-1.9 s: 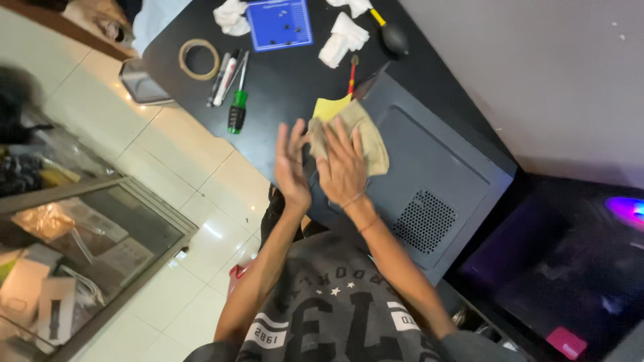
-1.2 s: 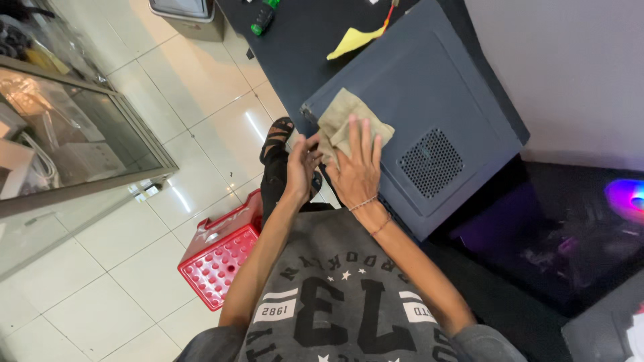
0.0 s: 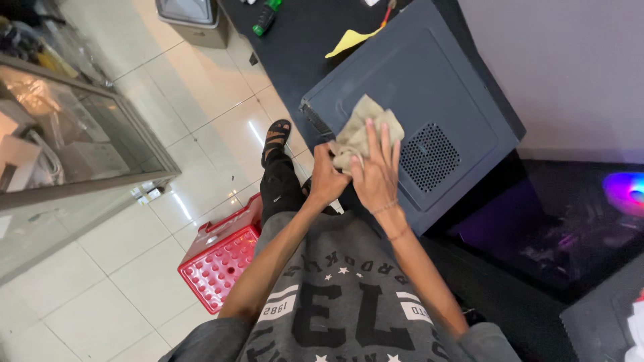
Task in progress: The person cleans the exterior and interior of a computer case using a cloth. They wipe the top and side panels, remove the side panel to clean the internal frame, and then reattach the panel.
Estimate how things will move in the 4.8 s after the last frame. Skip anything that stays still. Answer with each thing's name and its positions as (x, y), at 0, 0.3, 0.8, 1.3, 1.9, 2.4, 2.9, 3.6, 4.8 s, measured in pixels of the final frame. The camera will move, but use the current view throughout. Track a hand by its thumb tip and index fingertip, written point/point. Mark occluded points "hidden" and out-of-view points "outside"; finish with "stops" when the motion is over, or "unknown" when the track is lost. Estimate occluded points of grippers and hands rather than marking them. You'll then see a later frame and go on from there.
khaki cleaning cloth: (366, 131) (394, 174) (407, 237) (397, 252) (396, 238) (393, 238) (396, 242) (375, 183) (308, 43)
dark gray computer case: (415, 116) (415, 116) (415, 116) (424, 120) (426, 115) (424, 115) (422, 115) (432, 117) (432, 117)
left hand: (358, 170)/(340, 148) (372, 191)/(348, 153) (384, 191)/(383, 142) (362, 168)/(354, 108) (359, 160)/(348, 89) (352, 156)/(347, 90) (347, 147)/(343, 86) (384, 169)/(387, 161) (299, 15)/outside
right hand: (354, 164)/(360, 139) (391, 200)/(392, 188) (420, 241)/(424, 250) (404, 246)/(455, 226) (411, 228)/(458, 221) (410, 229)/(444, 219) (407, 230)/(433, 218) (422, 165)/(403, 165) (306, 36)/(304, 57)

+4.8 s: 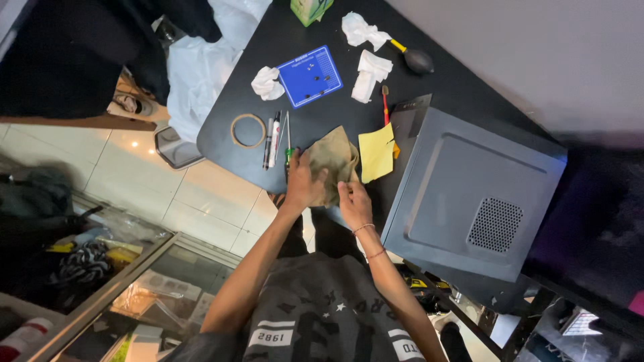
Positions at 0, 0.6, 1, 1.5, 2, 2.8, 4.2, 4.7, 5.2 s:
small black thumbscrew: (327, 77) (327, 77) (327, 77) (329, 85) (321, 105) (394, 249) (483, 268) stops
small black thumbscrew: (316, 77) (316, 77) (316, 77) (313, 92) (309, 107) (373, 247) hidden hidden hidden
left hand: (327, 175)/(307, 154) (319, 106)/(312, 99) (313, 91)/(310, 80) (318, 75)/(320, 70) (314, 108)/(315, 100) (370, 260)/(383, 266) (485, 282)/(495, 273) stops
right hand: (341, 187)/(341, 192) (330, 102)/(335, 91) (328, 83)/(331, 68) (325, 79)/(329, 74) (320, 101)/(323, 98) (400, 269)/(401, 260) (496, 283)/(495, 277) (501, 279)/(489, 274) (501, 282)/(487, 278)

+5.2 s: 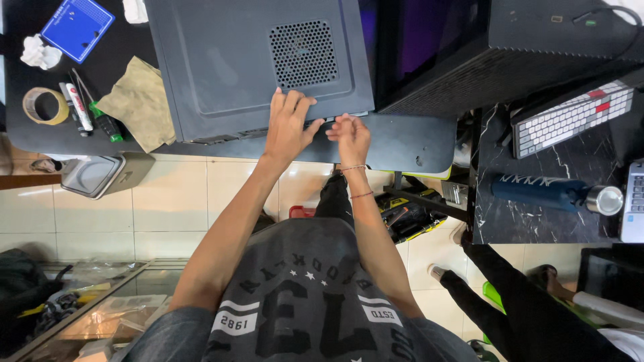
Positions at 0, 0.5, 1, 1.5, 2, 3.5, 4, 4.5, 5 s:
small black thumbscrew: (338, 119) hidden hidden hidden hidden (337, 100) (329, 134) (342, 120) (337, 113)
left hand: (324, 124)/(317, 104) (352, 123)/(347, 94) (360, 116)/(346, 96) (354, 114)/(338, 100) (357, 120)/(341, 102) (319, 131)/(305, 120) (302, 128)/(298, 126) (324, 124)/(316, 125) (327, 125)/(318, 128)
right hand: (347, 116)/(335, 122) (383, 99)/(374, 106) outside outside outside (334, 107)/(336, 100) (331, 143)/(332, 137) (341, 126)/(347, 119) (337, 119)/(342, 117)

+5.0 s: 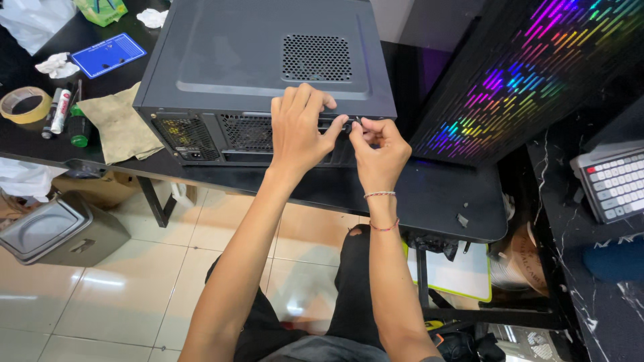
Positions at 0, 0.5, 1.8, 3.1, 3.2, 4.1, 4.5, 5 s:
left hand: (344, 121)/(333, 115) (344, 122)/(331, 116) (341, 132)/(326, 119) (311, 118)/(329, 107) (312, 116)/(329, 106) (311, 117)/(329, 103) (312, 116)/(328, 102) (309, 115)/(323, 101)
right hand: (357, 129)/(364, 125) (360, 121)/(360, 136) (354, 129)/(356, 142) (351, 130)/(360, 146) (359, 123)/(360, 145) (355, 127)/(362, 149) (359, 127)/(365, 146) (359, 126)/(346, 139)

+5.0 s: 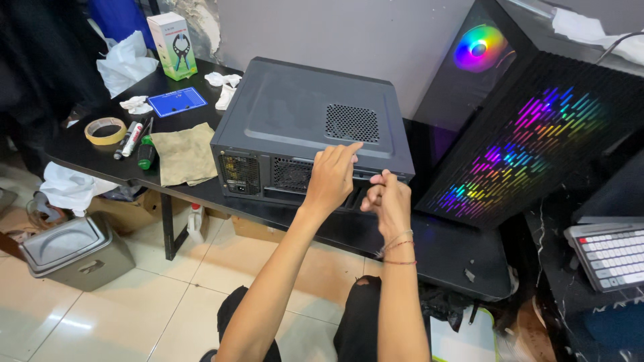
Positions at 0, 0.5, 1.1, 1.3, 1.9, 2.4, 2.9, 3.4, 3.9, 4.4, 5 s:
small black thumbscrew: hidden hidden (274, 172) (276, 165) (259, 155) (257, 157) (258, 155) hidden hidden hidden hidden
left hand: (349, 162)/(362, 153) (359, 165)/(364, 158) (278, 185)/(273, 170) (235, 148)/(230, 128) (239, 152)/(229, 138) (238, 152)/(227, 137) (237, 152)/(225, 136) (236, 153)/(225, 137) stops
right hand: (385, 177)/(372, 187) (382, 178)/(379, 197) (278, 178)/(275, 174) (277, 176)/(276, 165) (260, 165)/(264, 162) (263, 156)/(257, 169) (256, 161)/(248, 178) (259, 155)/(246, 182) (259, 160)/(254, 182) (268, 161)/(248, 179) (268, 159)/(249, 177)

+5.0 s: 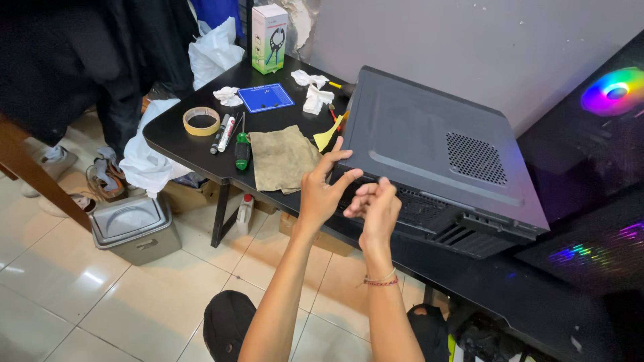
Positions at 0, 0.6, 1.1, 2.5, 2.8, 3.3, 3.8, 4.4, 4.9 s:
dark gray computer case: (440, 159) (440, 159) (440, 159) (440, 159) (440, 159) (436, 148) (444, 146) (534, 44) (564, 1)
left hand: (361, 179)/(351, 159) (361, 178)/(350, 158) (361, 179)/(351, 159) (354, 224)/(323, 193) (345, 218)/(322, 197) (316, 187)/(325, 178) (315, 163)/(319, 163) (399, 52)/(369, 66) (403, 35)/(376, 47)
right hand: (386, 183)/(359, 198) (378, 184)/(362, 202) (379, 187)/(374, 207) (450, 244)/(441, 238) (462, 258)/(475, 251) (528, 253)/(509, 236) (541, 273)/(523, 267) outside/(583, 187) outside/(601, 130)

